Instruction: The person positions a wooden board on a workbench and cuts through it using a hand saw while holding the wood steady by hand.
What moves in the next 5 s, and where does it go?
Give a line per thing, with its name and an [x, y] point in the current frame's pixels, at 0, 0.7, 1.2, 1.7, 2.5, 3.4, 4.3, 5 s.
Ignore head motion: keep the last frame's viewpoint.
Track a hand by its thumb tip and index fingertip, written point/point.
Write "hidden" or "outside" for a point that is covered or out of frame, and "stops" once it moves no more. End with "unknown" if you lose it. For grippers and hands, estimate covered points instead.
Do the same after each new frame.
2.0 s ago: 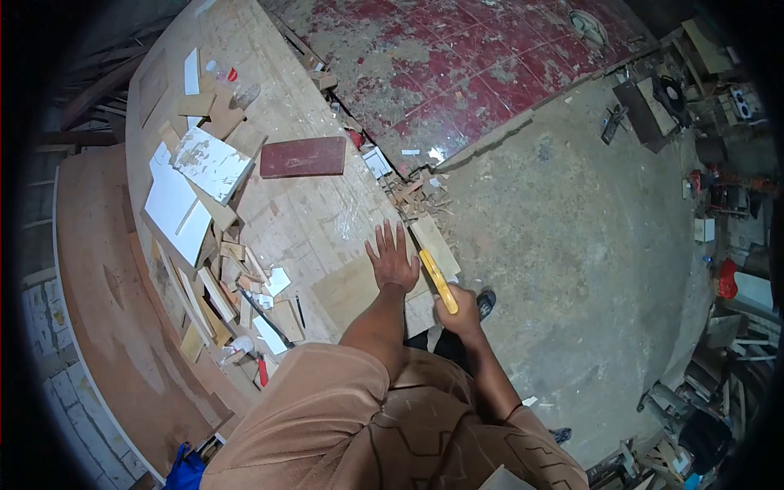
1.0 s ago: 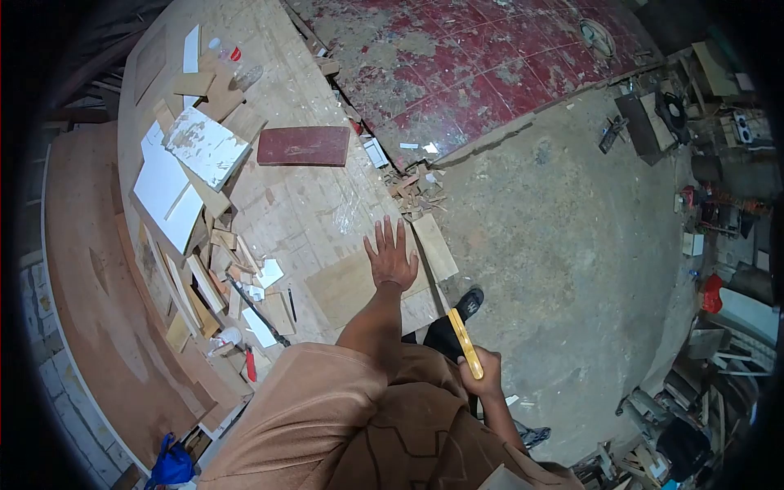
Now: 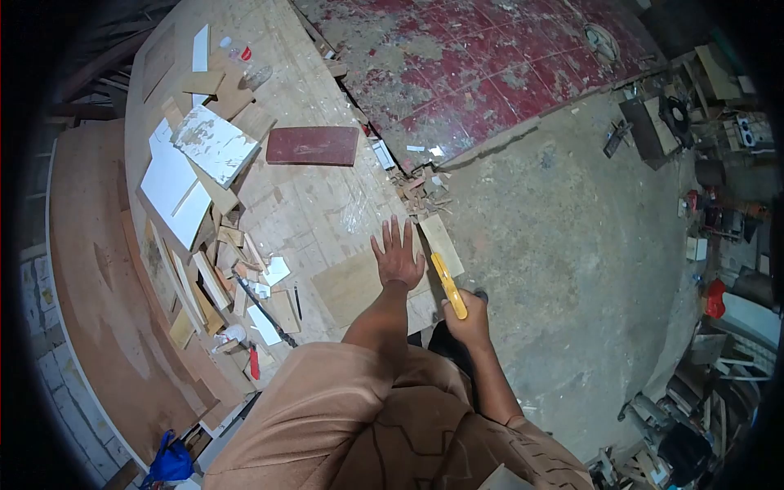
hand saw with yellow handle: [443, 272] [453, 285] [466, 335] [443, 288] [451, 304] [459, 312] [453, 272] [448, 270]
right hand: [442, 302]/[449, 304] [453, 316]/[462, 322] [464, 368]/[472, 373] [442, 320]/[449, 322] [451, 336]/[457, 337] [461, 344]/[466, 347] [457, 298]/[462, 304] [450, 299]/[458, 306]

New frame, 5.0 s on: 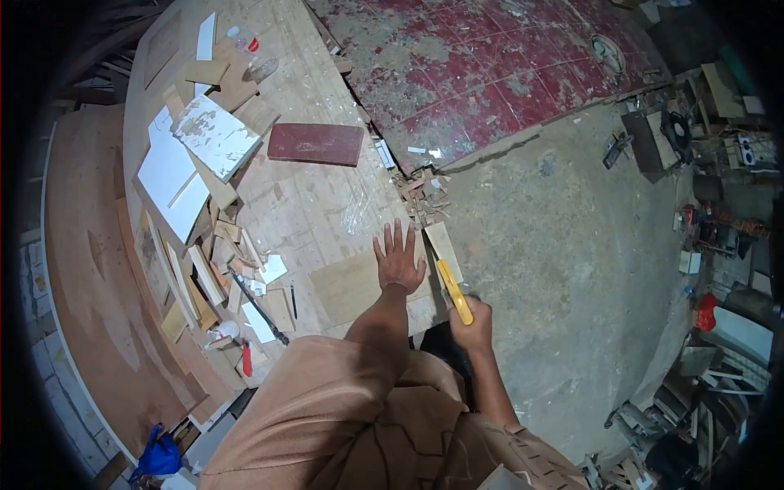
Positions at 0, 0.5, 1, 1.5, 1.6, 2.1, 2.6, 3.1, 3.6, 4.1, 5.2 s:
hand saw with yellow handle: [448, 277] [462, 334] [449, 301] [446, 291] [444, 292] [444, 292] [458, 334] [446, 296] [440, 285] [454, 311] [445, 294]
right hand: [449, 306]/[456, 313] [458, 365]/[464, 369] [445, 332]/[451, 332] [444, 320]/[451, 325] [442, 322]/[448, 326] [443, 321]/[449, 324] [457, 365]/[462, 367] [443, 330]/[449, 330] [437, 313]/[443, 316] [452, 345]/[456, 348] [444, 326]/[450, 326]

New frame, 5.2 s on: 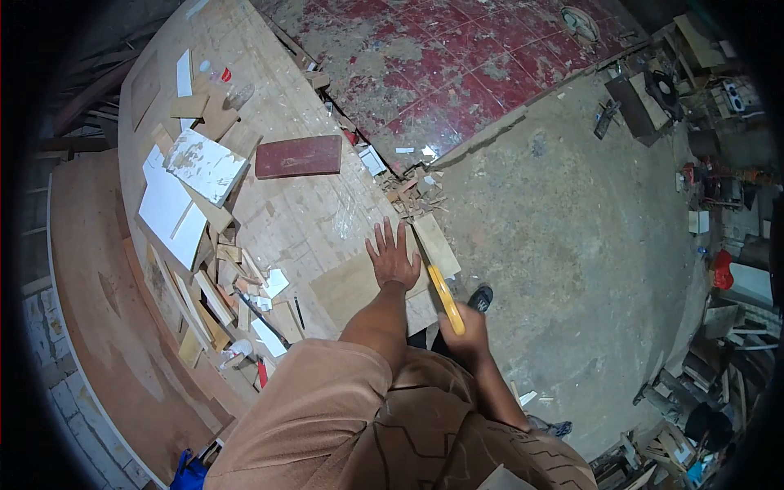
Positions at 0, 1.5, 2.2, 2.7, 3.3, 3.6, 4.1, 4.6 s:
hand saw with yellow handle: [439, 283] [463, 318] [453, 305] [458, 315] [451, 307] [454, 305] [469, 337] [452, 311]
right hand: [441, 316]/[448, 315] [464, 352]/[472, 354] [454, 336]/[464, 338] [458, 353]/[465, 350] [454, 342]/[460, 343] [459, 334]/[466, 337] [470, 373]/[480, 370] [451, 346]/[459, 346]

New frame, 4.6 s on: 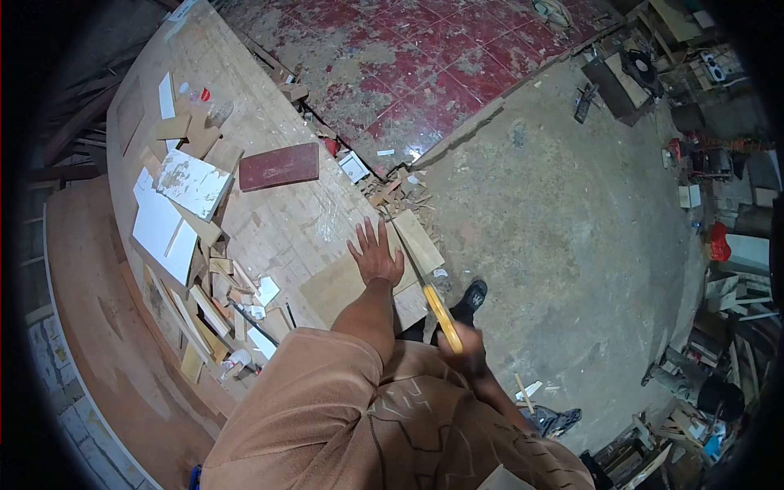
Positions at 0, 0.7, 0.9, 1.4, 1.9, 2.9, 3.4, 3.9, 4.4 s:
hand saw with yellow handle: [436, 303] [443, 307] [441, 311] [442, 305] [421, 272] [435, 294] [452, 320] [417, 271] [439, 307]
right hand: [439, 337]/[447, 337] [448, 338]/[453, 337] [445, 346]/[452, 348] [446, 335]/[454, 337] [427, 299]/[432, 302] [440, 325]/[447, 326] [454, 355]/[462, 353] [419, 301]/[427, 298] [442, 344]/[450, 338]

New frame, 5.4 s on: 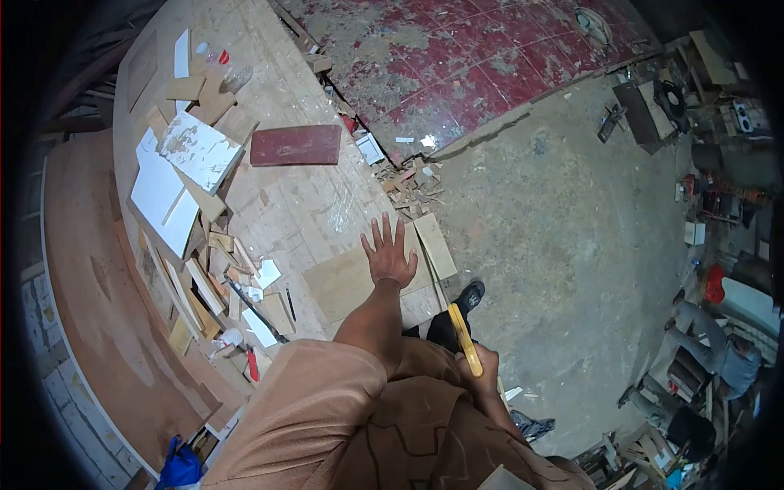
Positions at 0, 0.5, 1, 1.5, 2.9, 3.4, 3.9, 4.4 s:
hand saw with yellow handle: [458, 321] [458, 336] [438, 283] [437, 289] [438, 293] [453, 316] [460, 337] [441, 302]
right hand: [453, 354]/[460, 356] [453, 367]/[459, 367] [437, 311]/[445, 316] [437, 326]/[444, 328] [436, 324]/[444, 329] [453, 346]/[459, 348] [456, 369]/[463, 369] [438, 335]/[445, 333]

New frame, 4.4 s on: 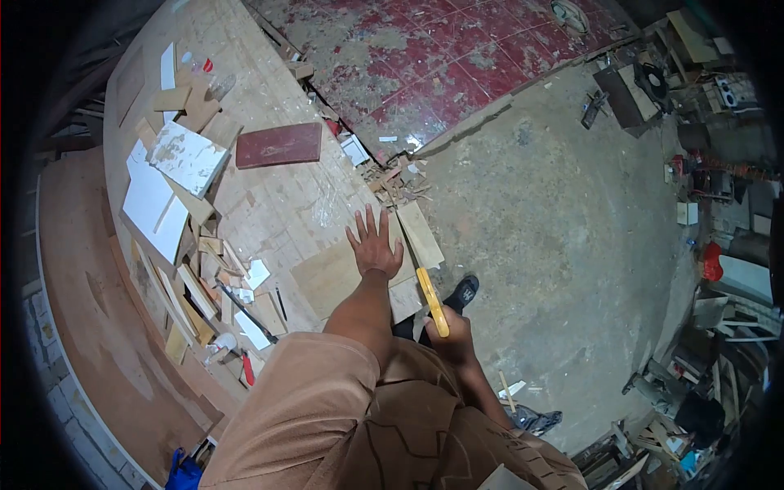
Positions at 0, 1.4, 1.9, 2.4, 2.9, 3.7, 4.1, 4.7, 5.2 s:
hand saw with yellow handle: [428, 287] [428, 286] [434, 286] [439, 311] [439, 299] [440, 305] [436, 301] [426, 273] [432, 280]
right hand: [428, 320]/[435, 319] [430, 319]/[440, 322] [437, 318]/[442, 322] [440, 350]/[448, 349] [440, 337]/[449, 339] [438, 338]/[447, 341] [440, 338]/[449, 342] [427, 304]/[436, 308] [434, 313]/[440, 315]

